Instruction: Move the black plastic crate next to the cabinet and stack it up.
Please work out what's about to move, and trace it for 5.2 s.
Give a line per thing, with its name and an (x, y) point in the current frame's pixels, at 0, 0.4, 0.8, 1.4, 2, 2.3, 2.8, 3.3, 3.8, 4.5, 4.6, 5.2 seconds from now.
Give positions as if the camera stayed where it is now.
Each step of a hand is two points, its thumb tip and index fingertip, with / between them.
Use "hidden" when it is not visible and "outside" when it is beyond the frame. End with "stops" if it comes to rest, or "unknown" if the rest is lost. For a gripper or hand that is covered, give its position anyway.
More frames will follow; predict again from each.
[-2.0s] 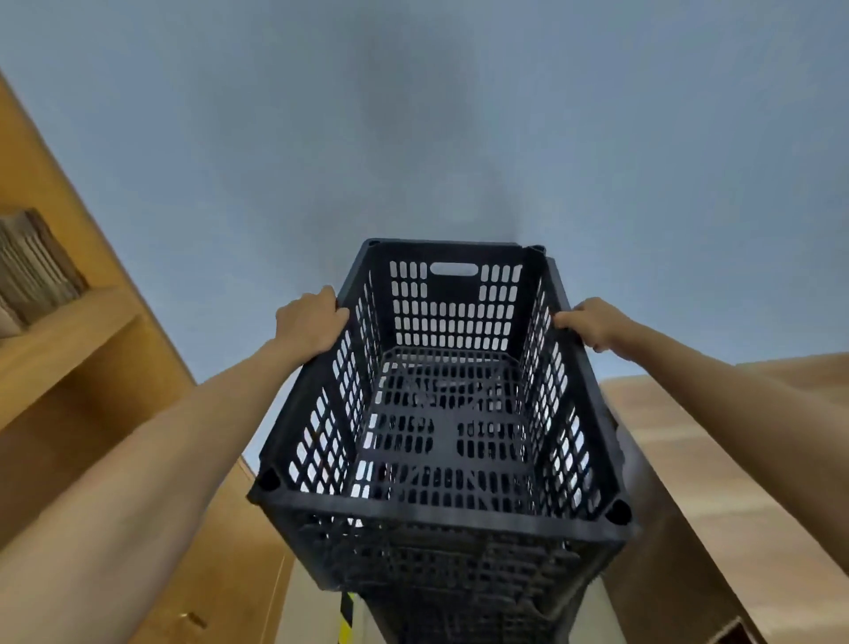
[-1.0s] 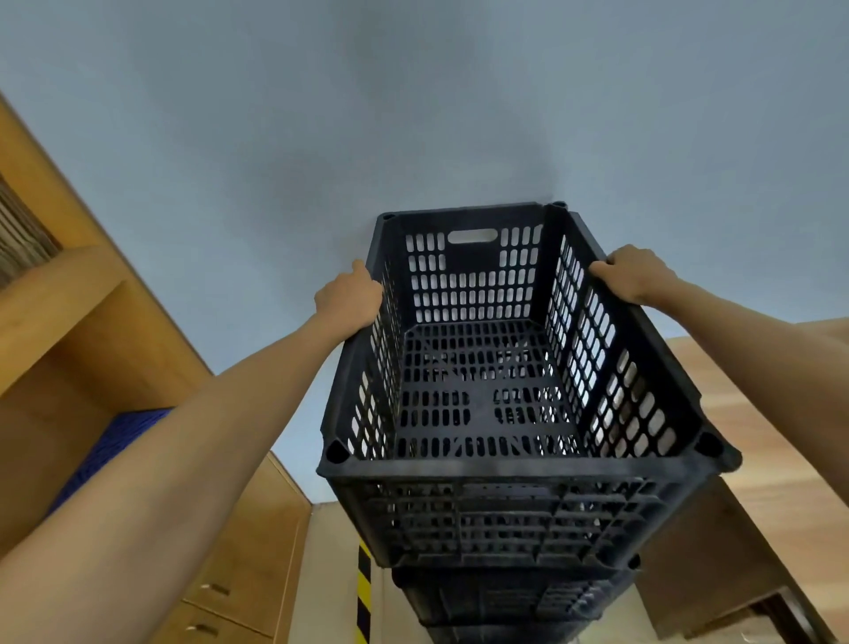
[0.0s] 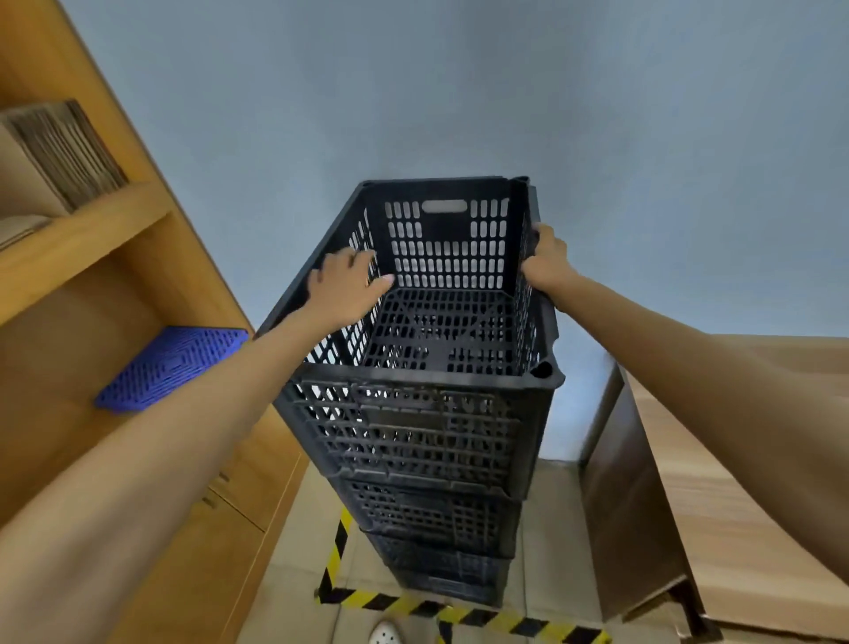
black plastic crate: (424, 339) (420, 343) (421, 345) (448, 341) (485, 329) (493, 328) (499, 335) (496, 345) (487, 345) (515, 338) (520, 339) (480, 330)
stack of black plastic crates: (435, 538) (435, 538) (435, 538) (435, 538) (435, 538) (435, 538) (435, 538) (435, 538) (435, 538) (620, 501) (624, 503) (580, 503)
left hand: (388, 275)/(371, 255) (570, 363)/(524, 344) (553, 361)/(524, 371) (575, 331)/(532, 356) (575, 307)/(518, 299) (587, 296)/(530, 294) (576, 306)/(528, 306) (579, 327)/(535, 324) (569, 334)/(528, 322) (551, 312)/(521, 333) (561, 310)/(525, 340) (416, 352)/(388, 360)
right hand: (530, 267)/(532, 228) (532, 272)/(534, 232) (528, 245)/(533, 237) (545, 292)/(519, 249) (554, 281)/(552, 267) (549, 282)/(542, 266) (551, 291)/(555, 274) (556, 305)/(567, 285) (559, 306)/(565, 286) (560, 301)/(565, 280) (564, 302)/(566, 282) (444, 362)/(491, 334)

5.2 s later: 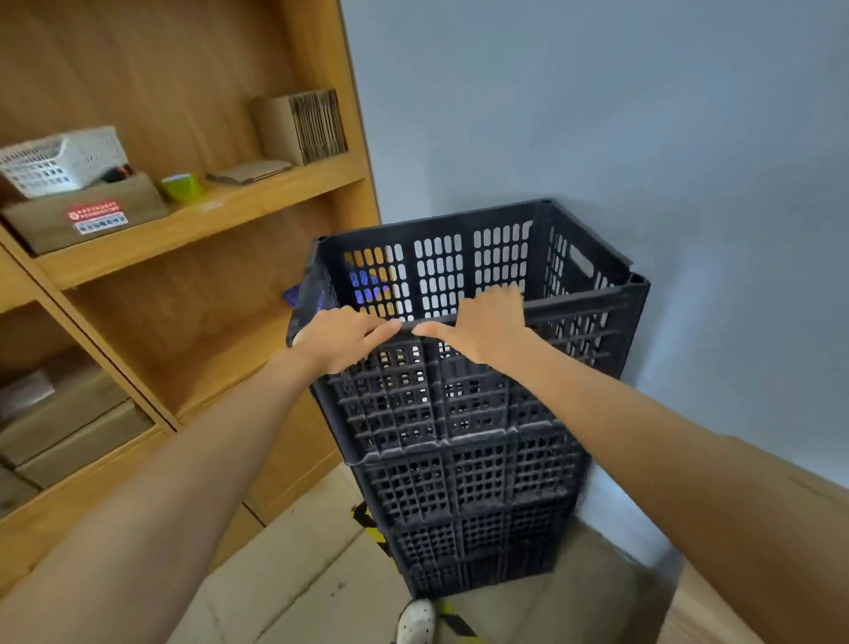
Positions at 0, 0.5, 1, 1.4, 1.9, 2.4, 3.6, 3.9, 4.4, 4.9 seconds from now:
black plastic crate: (471, 329) (444, 337) (420, 352) (401, 370) (406, 359) (414, 364) (428, 315) (447, 295) (452, 283) (437, 280)
stack of black plastic crates: (478, 511) (469, 515) (456, 533) (443, 549) (443, 547) (447, 548) (442, 492) (458, 477) (464, 473) (459, 468)
left hand: (399, 319)/(397, 323) (389, 324)/(353, 348) (363, 334)/(330, 347) (342, 340)/(331, 347) (386, 342)/(381, 362) (382, 356)/(352, 355) (378, 290)/(385, 294) (413, 275)/(394, 283) (428, 275)/(404, 278) (419, 276)/(394, 277)
right hand: (415, 335)/(484, 339) (439, 327)/(496, 329) (406, 348)/(477, 367) (375, 365)/(445, 357) (379, 369)/(437, 380) (388, 361)/(439, 366) (386, 294)/(426, 306) (426, 296)/(449, 276) (443, 294)/(473, 280) (436, 296)/(474, 289)

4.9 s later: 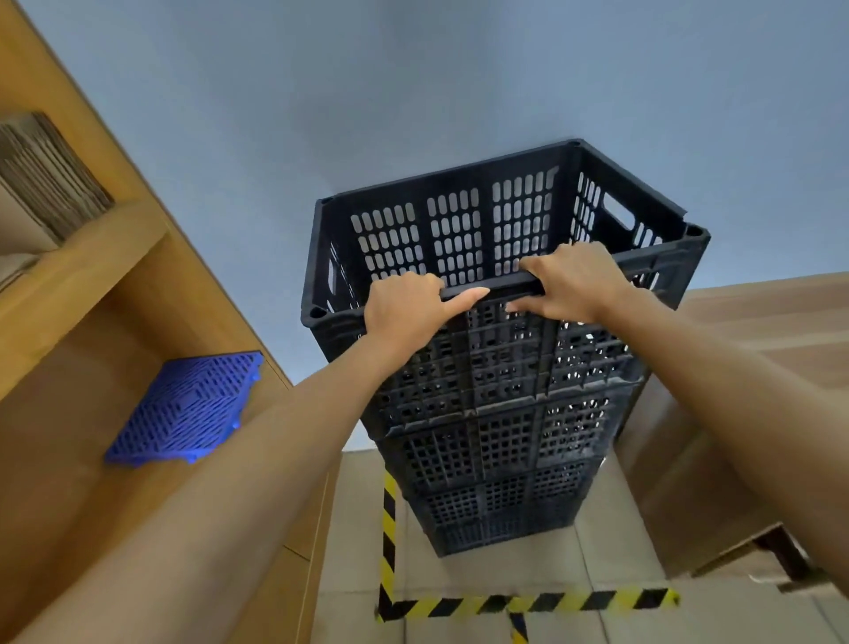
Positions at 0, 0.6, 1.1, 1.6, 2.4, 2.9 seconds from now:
black plastic crate: (494, 285) (462, 278) (472, 271) (473, 282) (475, 308) (482, 283)
stack of black plastic crates: (504, 471) (455, 453) (466, 445) (472, 471) (477, 513) (498, 483)
left hand: (484, 290)/(424, 314) (432, 274)/(385, 290) (455, 267)/(404, 286) (454, 273)/(410, 289) (405, 307)/(405, 316) (411, 282)/(411, 268)
right hand: (505, 304)/(531, 274) (458, 295)/(487, 272) (479, 286)/(511, 265) (485, 292)/(506, 261) (506, 300)/(519, 290) (515, 297)/(506, 249)

